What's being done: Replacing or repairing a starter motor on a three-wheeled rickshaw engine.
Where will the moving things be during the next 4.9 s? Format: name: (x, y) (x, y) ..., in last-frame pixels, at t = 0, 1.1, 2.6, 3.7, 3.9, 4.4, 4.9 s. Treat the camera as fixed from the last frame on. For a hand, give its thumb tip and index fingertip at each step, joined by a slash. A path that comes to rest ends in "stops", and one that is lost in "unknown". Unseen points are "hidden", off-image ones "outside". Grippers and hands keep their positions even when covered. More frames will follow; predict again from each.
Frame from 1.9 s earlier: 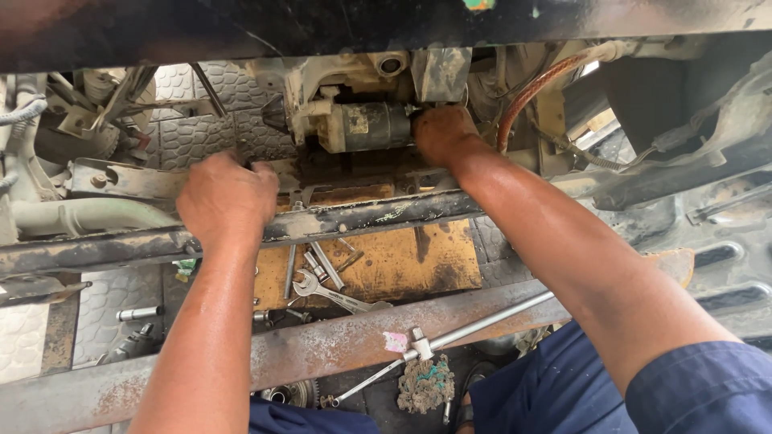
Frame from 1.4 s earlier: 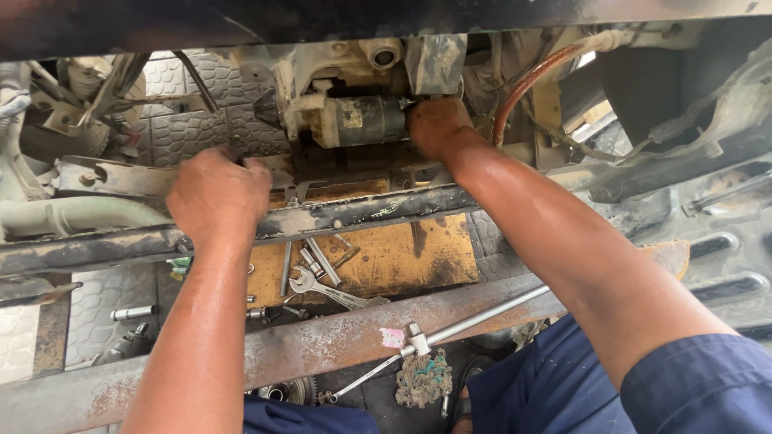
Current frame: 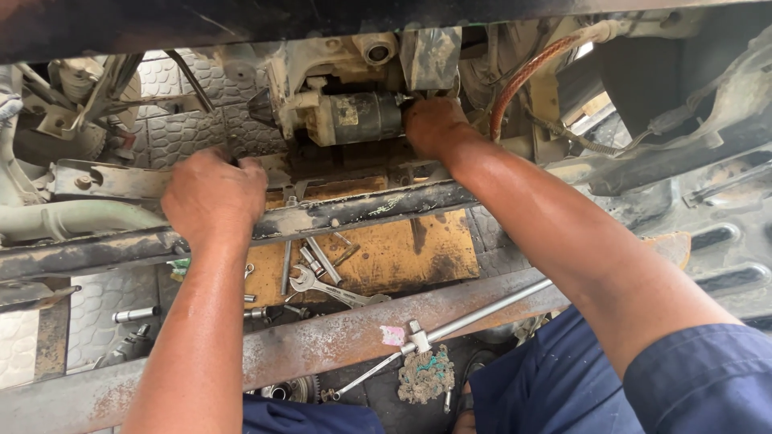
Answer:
chrome socket with extension bar: hidden hidden hidden (408, 140) (406, 139) (422, 131) (400, 142)
right hand: (421, 134)/(419, 130) (425, 124)/(425, 126) (428, 141)/(429, 130) (421, 148)/(427, 131) (417, 157)/(425, 136) (436, 125)/(438, 120) (443, 148)/(450, 141)

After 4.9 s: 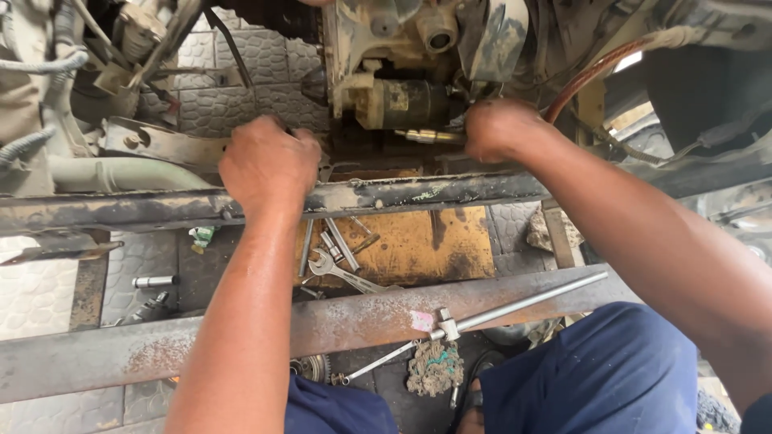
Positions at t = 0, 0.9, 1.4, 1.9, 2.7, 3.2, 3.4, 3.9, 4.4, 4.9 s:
chrome socket with extension bar: (435, 136) (376, 362) (360, 384) stops
left hand: (299, 131)/(281, 140) (310, 146)/(286, 143) (353, 127)/(286, 84) (343, 123)/(301, 115) (342, 116)/(309, 122) (344, 118)/(305, 116) (344, 117)/(295, 95) (347, 119)/(304, 125) (348, 124)/(308, 132) (346, 125)/(307, 136)
right hand: (482, 145)/(488, 139) (424, 416)/(413, 409) (447, 151)/(471, 139) (434, 143)/(450, 79) (434, 142)/(447, 73) (435, 143)/(449, 81) (433, 145)/(445, 71) (440, 137)/(450, 88) (441, 142)/(446, 75) (451, 130)/(449, 72)

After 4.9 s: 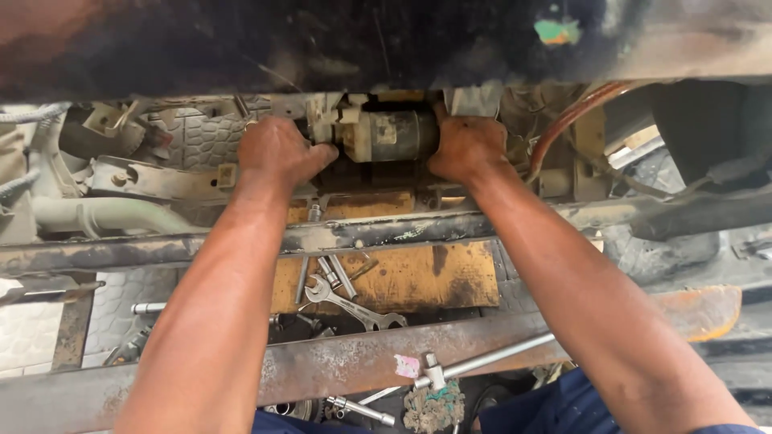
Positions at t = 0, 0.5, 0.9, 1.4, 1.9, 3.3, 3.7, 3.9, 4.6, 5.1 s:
starter motor: (391, 135) (392, 137) (392, 135) (381, 144) (383, 141) (389, 145) (391, 148) (392, 141) (383, 152) (385, 146)
left hand: (336, 157)/(298, 170) (333, 153)/(296, 152) (333, 154)/(298, 149) (331, 152)/(305, 149) (337, 154)/(290, 128) (344, 169)/(271, 99) (311, 274)/(325, 263) (331, 225)/(349, 198) (322, 213)/(368, 171) (325, 217)/(366, 181)
right hand: (442, 161)/(441, 100) (441, 168)/(446, 104) (440, 166)/(441, 101) (431, 169)/(440, 112) (428, 179)/(446, 109) (433, 172)/(442, 113) (436, 168)/(441, 121) (439, 167)/(445, 115) (402, 154)/(420, 135) (394, 147)/(406, 118)

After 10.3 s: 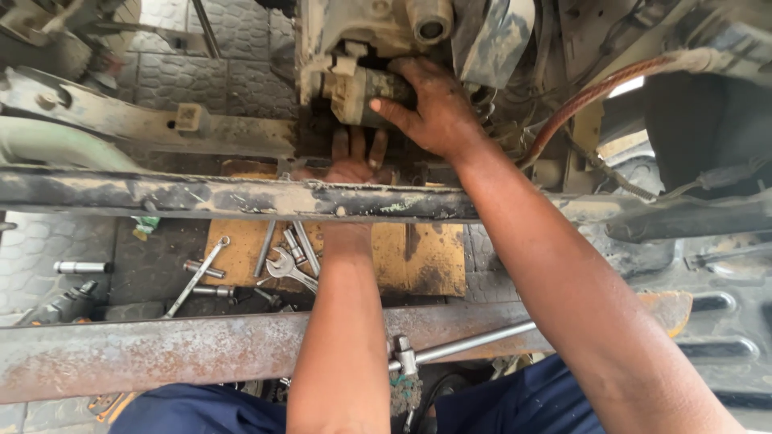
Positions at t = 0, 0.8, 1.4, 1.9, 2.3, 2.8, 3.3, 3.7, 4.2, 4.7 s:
starter motor: (370, 98) (372, 103) (372, 102) (373, 102) (378, 102) (376, 100) (385, 102) (385, 103) (391, 104) (390, 115)
left hand: (289, 167)/(341, 128) (287, 170)/(341, 130) (289, 170)/(341, 130) (285, 174)/(341, 129) (288, 173)/(342, 128) (279, 176)/(333, 137) (287, 167)/(345, 132) (286, 173)/(340, 141) (293, 175)/(345, 139) (292, 180)/(345, 144)
right hand: (373, 110)/(396, 66) (373, 110)/(396, 68) (372, 111)/(395, 68) (372, 111)/(395, 68) (377, 111)/(398, 67) (394, 144)/(426, 76) (411, 155)/(427, 86) (416, 150)/(431, 81) (418, 154)/(433, 86) (421, 162)/(440, 90)

